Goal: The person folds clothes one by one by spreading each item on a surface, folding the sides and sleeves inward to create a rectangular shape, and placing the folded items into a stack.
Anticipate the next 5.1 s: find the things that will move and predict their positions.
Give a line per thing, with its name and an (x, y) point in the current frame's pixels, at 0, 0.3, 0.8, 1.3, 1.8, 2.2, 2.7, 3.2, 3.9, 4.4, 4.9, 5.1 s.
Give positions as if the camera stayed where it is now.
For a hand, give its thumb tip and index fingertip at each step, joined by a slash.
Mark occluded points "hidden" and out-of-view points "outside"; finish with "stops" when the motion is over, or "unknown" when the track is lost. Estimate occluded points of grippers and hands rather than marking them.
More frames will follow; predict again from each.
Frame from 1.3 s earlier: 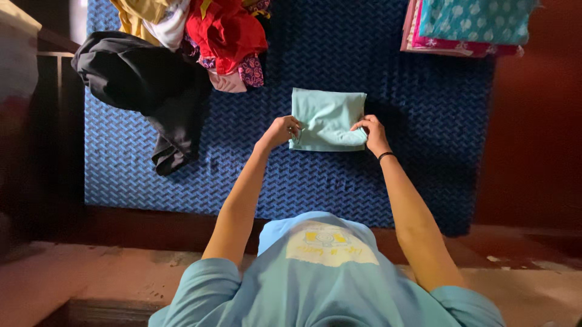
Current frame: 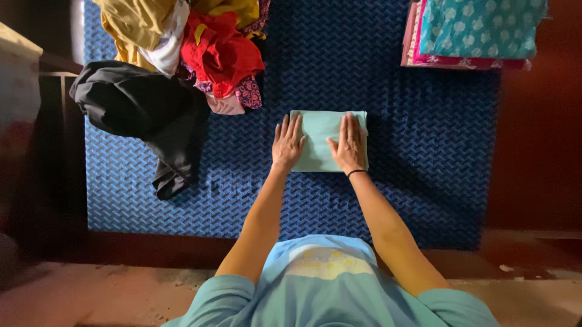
folded mint green garment: (327, 141) (328, 139) (325, 142) (331, 148) (347, 119) (438, 30) outside outside (470, 3) stops
left hand: (306, 137)/(300, 116) (324, 132)/(319, 111) (306, 142)/(293, 120) (313, 144)/(305, 135) (317, 113)/(317, 92) (395, 55)/outside (410, 28)/outside (403, 16)/outside outside (425, 5)/outside (347, 97)/(345, 92) (324, 130)/(322, 123)
right hand: (328, 138)/(346, 116) (333, 131)/(344, 111) (337, 137)/(355, 120) (345, 144)/(358, 142) (374, 111)/(389, 100) (478, 28)/(486, 3) (494, 11)/outside outside outside outside (394, 91)/(395, 84) (357, 124)/(359, 114)

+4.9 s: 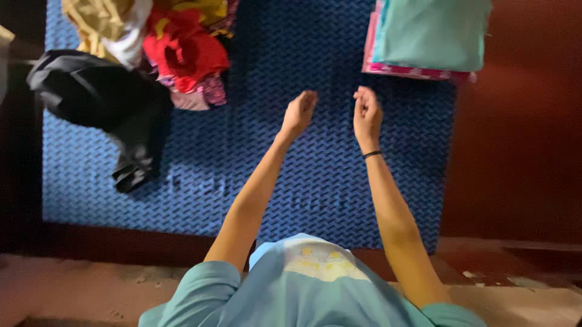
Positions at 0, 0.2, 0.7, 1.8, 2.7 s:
left hand: (315, 101)/(314, 96) (294, 132)/(294, 125) (272, 140)/(272, 132) (177, 128)/(165, 121) (154, 113)/(120, 117)
right hand: (359, 98)/(360, 91) (325, 127)/(328, 118) (306, 136)/(308, 128) (211, 105)/(210, 83) (159, 89)/(159, 75)

